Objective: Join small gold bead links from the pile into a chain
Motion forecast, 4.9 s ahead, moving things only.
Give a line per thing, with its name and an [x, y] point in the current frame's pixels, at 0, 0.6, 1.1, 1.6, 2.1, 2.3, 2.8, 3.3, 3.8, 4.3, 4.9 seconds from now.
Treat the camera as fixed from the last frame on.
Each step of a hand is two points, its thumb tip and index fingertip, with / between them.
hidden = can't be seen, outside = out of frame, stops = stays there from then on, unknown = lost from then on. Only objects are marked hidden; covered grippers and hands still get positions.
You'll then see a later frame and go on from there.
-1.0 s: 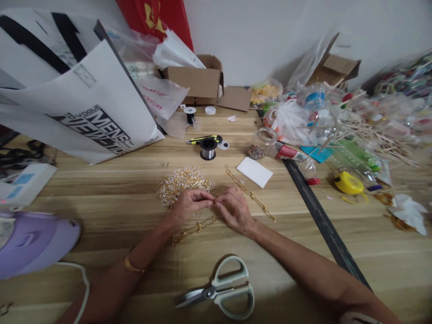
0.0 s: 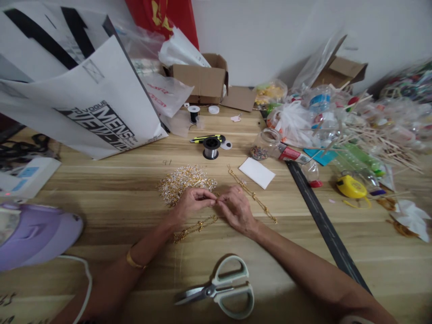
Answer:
short gold bead link chain piece: [217, 199] [218, 198] [218, 197] [227, 189] [230, 186] [231, 187] [230, 186] [230, 186] [224, 192] [219, 198] [218, 198]
left hand: [216, 204]/[217, 201] [216, 201]/[217, 198] [215, 200]/[217, 198] [214, 197]/[217, 199] [219, 182]/[219, 184] [219, 182]/[218, 185] [219, 182]/[219, 186] [217, 185]/[217, 190] [215, 195]/[213, 195] [215, 200]/[214, 197] [213, 200]/[215, 199]
right hand: [220, 203]/[219, 204] [220, 203]/[219, 204] [220, 202]/[219, 203] [228, 190]/[228, 193] [233, 185]/[232, 189] [232, 185]/[232, 189] [231, 185]/[231, 189] [231, 186]/[231, 189] [228, 192]/[227, 196] [224, 201]/[222, 202] [223, 204]/[220, 205]

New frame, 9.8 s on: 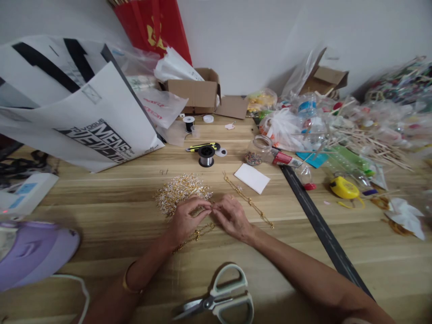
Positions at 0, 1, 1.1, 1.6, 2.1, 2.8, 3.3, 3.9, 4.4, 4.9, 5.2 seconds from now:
short gold bead link chain piece: [213, 209] [210, 209] [210, 208] [211, 207] [211, 207] [221, 196] [217, 201] [213, 206] stops
right hand: [215, 211]/[213, 212] [214, 214]/[211, 210] [215, 213]/[212, 212] [214, 215]/[213, 208] [216, 208]/[214, 210] [223, 197]/[222, 199] [221, 202]/[220, 205] [218, 209]/[217, 212] stops

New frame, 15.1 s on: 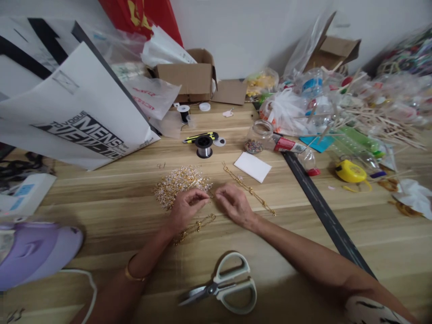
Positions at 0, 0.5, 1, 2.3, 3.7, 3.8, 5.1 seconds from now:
short gold bead link chain piece: [214, 195] [222, 187] [221, 187] [211, 199] [209, 200] stops
left hand: [209, 200]/[209, 200] [237, 244]/[241, 240] [234, 246]/[235, 251] [207, 202]/[206, 200] [207, 206]/[207, 199] [207, 205]/[207, 200] [206, 206]/[209, 204]
right hand: [218, 196]/[217, 199] [223, 188]/[222, 191] [223, 188]/[222, 192] [217, 200]/[214, 200] [214, 206]/[212, 208] stops

